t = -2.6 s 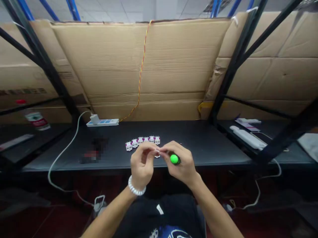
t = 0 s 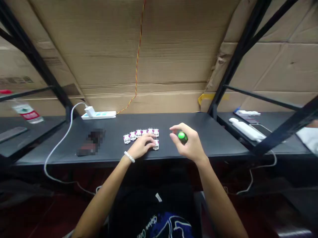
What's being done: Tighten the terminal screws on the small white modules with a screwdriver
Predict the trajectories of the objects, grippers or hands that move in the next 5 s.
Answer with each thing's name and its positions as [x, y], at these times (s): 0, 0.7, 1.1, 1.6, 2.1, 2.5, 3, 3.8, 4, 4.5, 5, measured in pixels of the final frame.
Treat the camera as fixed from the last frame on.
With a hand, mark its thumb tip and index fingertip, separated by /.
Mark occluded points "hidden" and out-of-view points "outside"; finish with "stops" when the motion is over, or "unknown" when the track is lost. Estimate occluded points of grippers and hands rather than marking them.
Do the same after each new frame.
green and black screwdriver: [183, 138] [182, 138] [184, 138] [184, 137] [186, 137] [188, 135] [191, 135] [175, 134] [174, 134] [169, 133] [162, 133]
left hand: [156, 144]/[155, 147] [155, 146]/[155, 149] [154, 146]/[156, 148] [152, 145]/[156, 146] [151, 144]/[157, 142] [150, 145]/[157, 142] [151, 148]/[154, 148] [159, 152]/[159, 153] stops
right hand: [172, 135]/[171, 132] [171, 135]/[170, 133] [173, 134]/[172, 132] [173, 135]/[172, 132] [174, 135]/[173, 131] [177, 133]/[176, 131] [180, 134]/[178, 128] [176, 130]/[180, 122] [175, 131]/[178, 123] [165, 133]/[171, 122] [156, 133]/[158, 120]

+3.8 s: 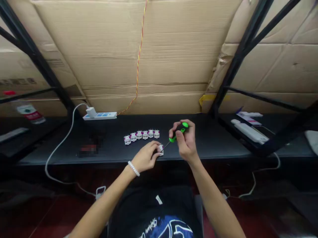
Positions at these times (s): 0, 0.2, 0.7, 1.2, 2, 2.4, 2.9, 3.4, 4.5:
green and black screwdriver: [176, 136] [174, 136] [170, 135] [163, 134] [159, 134] stops
right hand: [177, 131]/[181, 124] [175, 132]/[178, 125] [166, 134]/[171, 123] [157, 134]/[159, 121] [155, 133]/[154, 121] [156, 133]/[155, 123] [160, 131]/[154, 118] [163, 129]/[156, 117] [160, 133]/[153, 119]

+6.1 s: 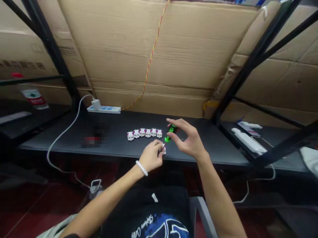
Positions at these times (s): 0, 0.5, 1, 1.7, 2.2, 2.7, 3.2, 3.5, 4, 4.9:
green and black screwdriver: [169, 136] [168, 135] [168, 136] [169, 135] [168, 135] [196, 135] [232, 136] stops
left hand: [161, 153]/[163, 154] [161, 153]/[163, 153] [161, 153]/[164, 152] [161, 154]/[164, 152] [160, 154]/[164, 153] [161, 149]/[164, 148] [173, 141]/[179, 138] [181, 140]/[182, 139] [180, 138]/[181, 141] [177, 135]/[178, 137]
right hand: [169, 133]/[166, 120] [165, 134]/[163, 119] [167, 135]/[165, 120] [166, 133]/[165, 122] [167, 132]/[163, 121] [204, 130]/[208, 117] [253, 129]/[264, 119] [254, 129]/[264, 119] [250, 129]/[259, 119] [253, 130]/[260, 120]

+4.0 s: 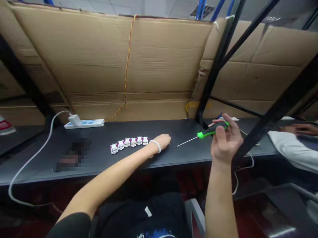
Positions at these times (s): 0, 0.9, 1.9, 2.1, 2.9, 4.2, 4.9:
green and black screwdriver: [205, 134] [206, 136] [190, 138] [189, 138] [187, 138] [161, 143] [160, 142]
left hand: [167, 143]/[168, 145] [163, 140]/[164, 142] [148, 153]/[151, 156] [147, 152]/[151, 156] [151, 155]/[153, 158] [151, 160]/[151, 161] [151, 160]/[152, 160]
right hand: [217, 126]/[224, 116] [219, 127]/[224, 117] [196, 129]/[200, 118] [194, 129]/[199, 119] [191, 131]/[194, 119] [165, 138]/[164, 125] [165, 139]/[165, 123]

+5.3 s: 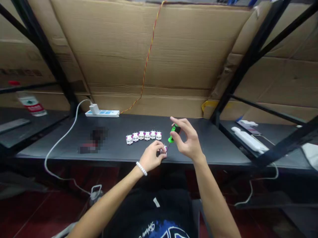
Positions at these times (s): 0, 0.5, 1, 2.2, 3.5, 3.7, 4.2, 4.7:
right hand: [173, 133]/[171, 119] [173, 132]/[170, 118] [172, 135]/[171, 118] [170, 133]/[167, 119] [171, 130]/[172, 124] [174, 131]/[171, 117] [171, 130]/[170, 120] [167, 132]/[170, 119]

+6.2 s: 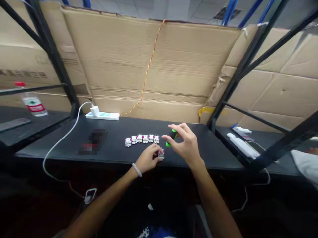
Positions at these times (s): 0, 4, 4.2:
green and black screwdriver: [170, 140] [239, 144] [229, 141]
small white and purple module: [161, 154] [164, 137] [164, 137]
right hand: [166, 136]/[168, 127] [250, 138]/[264, 132] [236, 136]/[253, 126]

